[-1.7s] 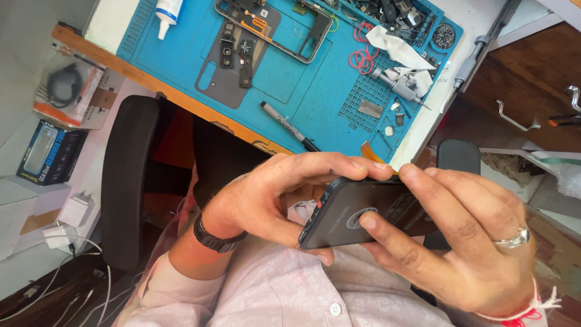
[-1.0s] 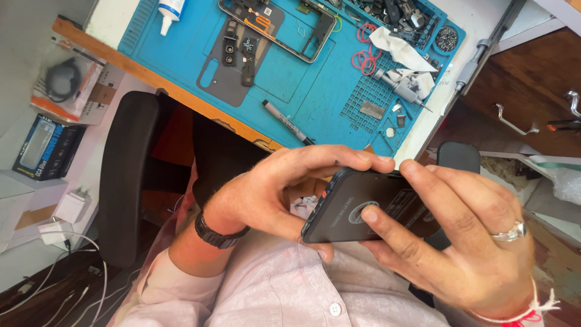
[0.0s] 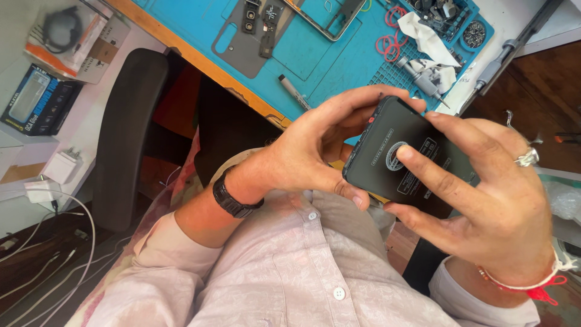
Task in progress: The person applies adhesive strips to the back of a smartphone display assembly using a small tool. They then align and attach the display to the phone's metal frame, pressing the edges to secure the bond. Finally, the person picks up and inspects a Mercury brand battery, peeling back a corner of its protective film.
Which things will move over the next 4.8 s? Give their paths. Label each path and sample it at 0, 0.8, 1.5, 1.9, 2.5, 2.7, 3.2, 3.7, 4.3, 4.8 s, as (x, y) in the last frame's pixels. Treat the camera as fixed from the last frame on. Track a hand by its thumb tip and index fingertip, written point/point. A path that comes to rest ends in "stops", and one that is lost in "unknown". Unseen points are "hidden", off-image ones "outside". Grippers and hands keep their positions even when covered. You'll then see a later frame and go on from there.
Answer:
black smartphone display assembly with Mercury film: (434, 170) (433, 168) (430, 167) (427, 162) (426, 163) (426, 165) (431, 177) (427, 188) (429, 168) (420, 164)
left hand: (363, 210)/(398, 101) (363, 209)/(397, 99) (361, 207)/(394, 96) (360, 199)/(392, 92) (364, 194)/(392, 91) (362, 198)/(393, 91) (359, 217)/(406, 111) (348, 226)/(405, 125) (360, 186)/(394, 105) (354, 132)/(384, 113)
right hand: (394, 208)/(402, 149) (396, 208)/(403, 148) (393, 210)/(401, 148) (391, 207)/(398, 141) (388, 206)/(396, 141) (387, 207)/(395, 144) (395, 212)/(402, 162) (391, 209)/(397, 175) (399, 189)/(399, 151) (403, 175)/(392, 145)

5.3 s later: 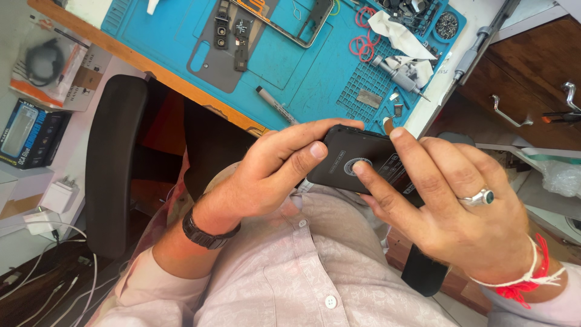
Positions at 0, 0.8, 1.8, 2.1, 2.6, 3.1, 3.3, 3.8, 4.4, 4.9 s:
black smartphone display assembly with Mercury film: (390, 174) (392, 171) (384, 162) (382, 162) (380, 156) stops
left hand: (321, 147)/(349, 124) (321, 142)/(349, 121) (316, 126)/(343, 111) (315, 125)/(342, 110) (314, 119)/(342, 108) (313, 116)/(341, 106) (313, 116)/(342, 105) (312, 131)/(344, 107) stops
right hand: (375, 183)/(358, 158) (372, 192)/(355, 155) (363, 192)/(350, 152) (362, 191)/(349, 151) (360, 188)/(345, 147) (358, 188)/(343, 144) (360, 187)/(344, 144) (363, 188)/(345, 147) stops

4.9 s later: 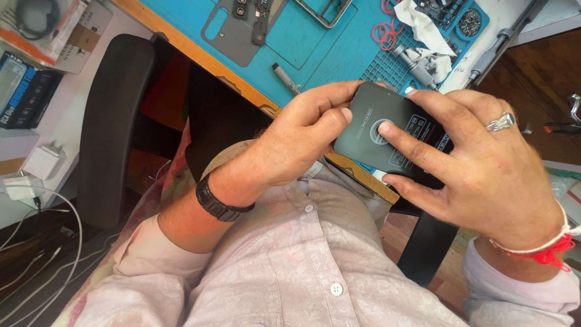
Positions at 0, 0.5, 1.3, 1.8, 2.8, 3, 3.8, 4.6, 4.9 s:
black smartphone display assembly with Mercury film: (418, 143) (417, 145) (416, 145) (414, 143) (416, 144) (417, 144) (422, 150) stops
left hand: (348, 111)/(382, 92) (352, 107)/(379, 94) (348, 107)/(377, 94) (346, 104)/(376, 93) (348, 103)/(376, 92) (351, 102)/(378, 91) (341, 132)/(386, 108) (331, 150)/(387, 115) (338, 149)/(387, 116)
right hand: (394, 177)/(385, 131) (392, 177)/(384, 132) (389, 177)/(383, 133) (389, 174)/(385, 127) (389, 176)/(387, 131) (390, 175)/(389, 131) (396, 184)/(393, 137) (401, 189)/(399, 140) (399, 190)/(397, 141)

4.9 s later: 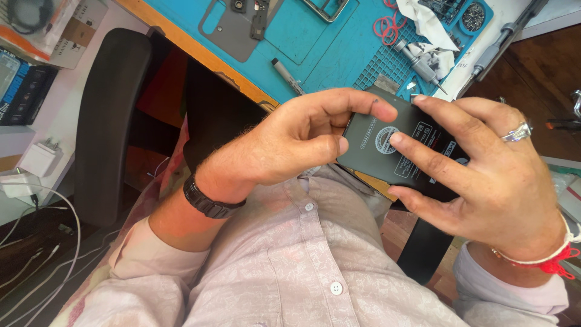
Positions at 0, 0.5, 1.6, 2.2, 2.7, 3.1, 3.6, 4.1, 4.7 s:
black smartphone display assembly with Mercury film: (424, 153) (426, 154) (428, 153) (405, 131) (392, 117) (382, 107) (390, 111) (396, 121) (392, 119)
left hand: (336, 148)/(387, 114) (333, 147)/(388, 115) (333, 137)/(379, 105) (302, 120)/(338, 83) (290, 103)/(316, 70) (284, 95)/(310, 61) (286, 99)/(312, 63) (286, 106)/(315, 70) (284, 103)/(310, 68)
right hand: (399, 189)/(396, 140) (398, 190)/(397, 141) (411, 193)/(443, 120) (502, 169)/(555, 105) (496, 164)/(491, 97) (430, 183)/(486, 89) (445, 187)/(504, 83) (442, 199)/(519, 99) (510, 173)/(508, 104)

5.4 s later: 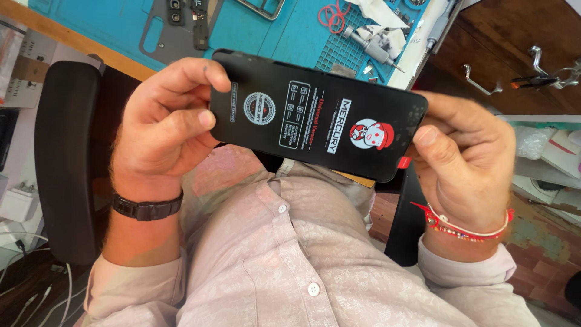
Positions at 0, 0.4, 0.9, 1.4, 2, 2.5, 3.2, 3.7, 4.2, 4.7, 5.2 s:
black smartphone display assembly with Mercury film: (316, 118) (312, 135) (312, 142) (312, 145) (312, 145) (311, 142) (312, 138) (320, 132) (306, 122) (301, 101) (304, 98)
left hand: (206, 117)/(219, 90) (201, 130)/(202, 119) (193, 139)/(191, 141) (192, 141)/(191, 148) (194, 142)/(196, 142) (195, 139)/(194, 139) (199, 139)/(199, 134) (226, 120)/(241, 111) (290, 103)/(251, 90) (301, 93)/(267, 65) (311, 96)/(284, 56)
right hand: (427, 132)/(415, 101) (427, 145)/(411, 136) (430, 163)/(421, 139) (432, 167)/(422, 146) (434, 165)/(424, 146) (423, 160)/(421, 141) (425, 154)/(422, 138) (417, 158)/(420, 143) (365, 169)/(381, 151) (335, 153)/(351, 136) (332, 143)/(347, 127)

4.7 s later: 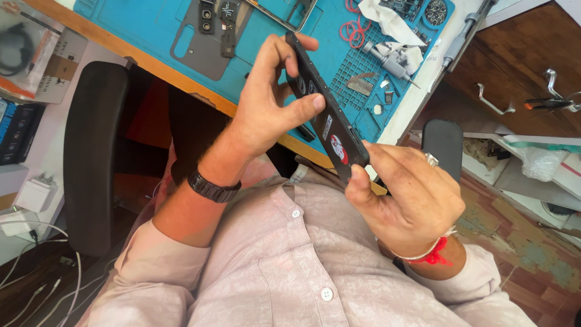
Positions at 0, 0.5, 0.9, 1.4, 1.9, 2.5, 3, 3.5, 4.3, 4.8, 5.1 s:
black smartphone display assembly with Mercury film: (322, 109) (326, 106) (332, 92) (335, 100) (344, 101) (373, 112) (380, 120) (375, 134) (378, 144) (377, 151) (366, 152)
left hand: (322, 101)/(291, 73) (332, 104)/(308, 66) (343, 80)/(294, 35) (356, 142)/(359, 60) (361, 134)/(362, 50) (398, 131)/(376, 61) (408, 135)/(401, 61) (404, 127)/(417, 82) (404, 138)/(420, 82) (404, 129)/(414, 83) (391, 108)/(395, 76)
right hand: (353, 160)/(370, 145) (352, 150)/(367, 135) (383, 116)/(395, 94) (402, 97)/(397, 83) (433, 80)/(402, 68) (417, 115)/(426, 38) (417, 113)/(420, 54) (411, 118)/(410, 59) (418, 124)/(401, 64) (411, 115)/(399, 67) (394, 127)/(393, 72)

